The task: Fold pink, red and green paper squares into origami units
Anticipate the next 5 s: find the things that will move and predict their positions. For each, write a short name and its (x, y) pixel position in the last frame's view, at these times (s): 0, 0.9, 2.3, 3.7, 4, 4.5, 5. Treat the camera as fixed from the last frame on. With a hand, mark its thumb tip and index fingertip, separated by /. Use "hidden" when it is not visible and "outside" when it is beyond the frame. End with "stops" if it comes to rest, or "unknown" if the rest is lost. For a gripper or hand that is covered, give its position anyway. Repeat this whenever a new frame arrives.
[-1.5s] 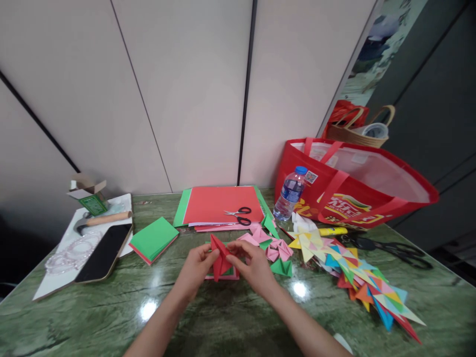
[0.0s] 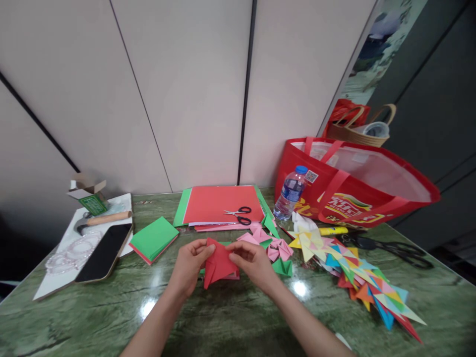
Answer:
red origami unit: (219, 263) (220, 259) (220, 264) (224, 249) stops
left hand: (218, 247)/(218, 246) (219, 247)/(220, 241) (223, 251)/(223, 249) (227, 258)/(225, 246) (229, 259)/(229, 251) (226, 255)/(230, 254) (225, 255)/(229, 252)
right hand: (229, 257)/(226, 250) (232, 254)/(228, 245) (232, 263)/(226, 253) (236, 246)/(233, 243) (232, 253)/(232, 247) (232, 254)/(228, 247) (232, 255)/(225, 248)

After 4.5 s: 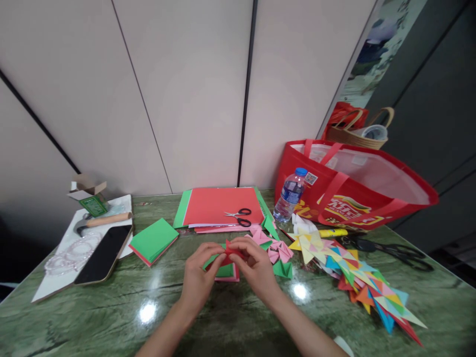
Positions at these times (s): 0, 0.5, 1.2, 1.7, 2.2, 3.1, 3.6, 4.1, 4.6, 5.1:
red origami unit: (228, 252) (227, 250) (229, 254) (227, 251) (228, 250) (231, 258) (233, 262) (257, 237) (265, 241) (265, 241)
left hand: (226, 257)/(230, 255) (226, 257)/(229, 254) (224, 256)/(229, 254) (219, 258)/(226, 259) (228, 264)/(223, 248) (234, 265)/(230, 266) (239, 269)/(232, 276) (220, 282)/(223, 258) (214, 277)/(220, 266) (214, 274)/(218, 272)
right hand: (232, 255)/(228, 249) (232, 256)/(225, 250) (229, 257)/(228, 254) (234, 250)/(233, 241) (231, 256)/(236, 242) (228, 261)/(232, 263) (229, 254)/(231, 259) (261, 231)/(263, 219) (233, 260)/(226, 252) (238, 262)/(232, 246)

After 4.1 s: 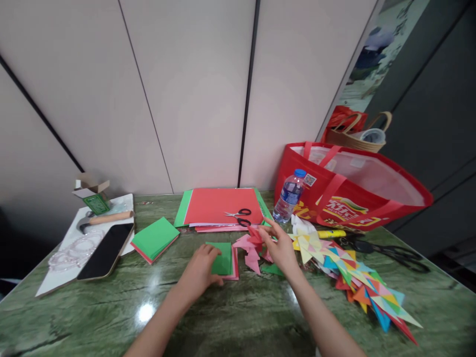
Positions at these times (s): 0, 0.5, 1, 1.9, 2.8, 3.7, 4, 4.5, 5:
red origami unit: (257, 236) (266, 242) stops
green paper square: (221, 258) (221, 258) (222, 257) (225, 246) (223, 258) (230, 294) (233, 318) (235, 315) (230, 323)
left hand: (220, 280)/(223, 257) (214, 275)/(220, 264) (214, 272)/(218, 270) (218, 274)/(221, 261) (220, 275)/(224, 266) (221, 267)/(225, 261) (225, 276)/(214, 237) (229, 274)/(229, 263) (228, 277)/(228, 258)
right hand: (261, 230)/(263, 219) (233, 257)/(226, 250) (238, 261)/(232, 245) (236, 273)/(227, 258) (272, 231)/(271, 224) (228, 270)/(231, 259) (231, 270)/(236, 260) (229, 268)/(231, 263) (226, 283)/(229, 251)

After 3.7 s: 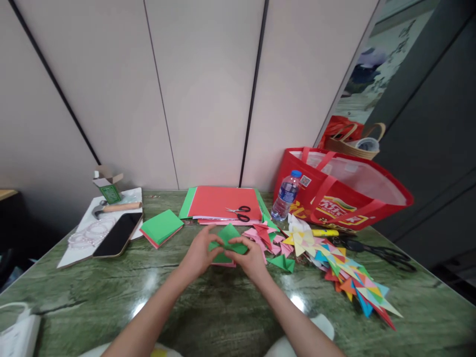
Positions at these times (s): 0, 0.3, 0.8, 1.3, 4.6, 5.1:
green paper square: (228, 241) (227, 242) (227, 247) (225, 249) stops
left hand: (220, 250)/(224, 245) (224, 254)/(215, 223) (227, 253)/(227, 245) (227, 256)/(228, 242) (219, 249)/(216, 229) (221, 249)/(220, 235)

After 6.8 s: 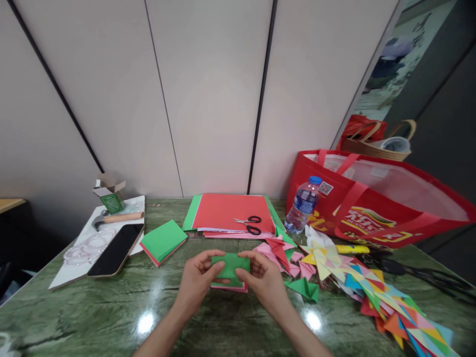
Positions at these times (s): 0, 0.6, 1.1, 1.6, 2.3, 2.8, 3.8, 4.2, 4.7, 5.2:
left hand: (227, 263)/(225, 256) (227, 263)/(226, 257) (227, 264)/(226, 258) (232, 269)/(231, 262) (240, 280)/(240, 278) (236, 284)/(239, 253) (233, 281)/(237, 272) (235, 275)/(239, 269) (234, 273)/(237, 272) (235, 275)/(232, 269)
right hand: (236, 271)/(238, 258) (236, 269)/(240, 257) (236, 270)/(241, 261) (238, 264)/(237, 270) (240, 265)/(239, 271) (242, 263)/(240, 267) (235, 280)/(238, 267) (236, 275)/(240, 258) (236, 274)/(240, 263) unknown

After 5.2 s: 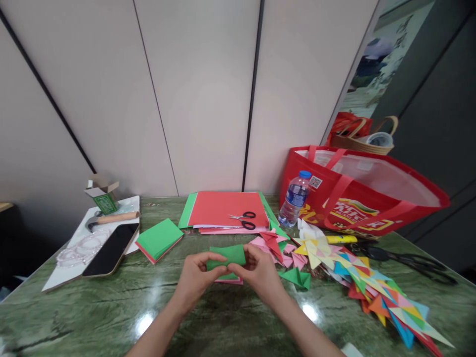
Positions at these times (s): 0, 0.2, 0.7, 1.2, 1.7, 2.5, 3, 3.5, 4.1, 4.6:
green paper square: (227, 257) (226, 257) (220, 253) (224, 258) (227, 258) (229, 259) (227, 258) (226, 255) (230, 247) (235, 255)
left hand: (229, 267)/(227, 262) (229, 268)/(225, 262) (224, 262)/(218, 248) (229, 269)/(219, 242) (225, 270)/(216, 249) (212, 247)/(213, 245) (222, 257)/(217, 259) (226, 263)/(220, 266) (221, 251)/(219, 257) (225, 257)/(225, 257)

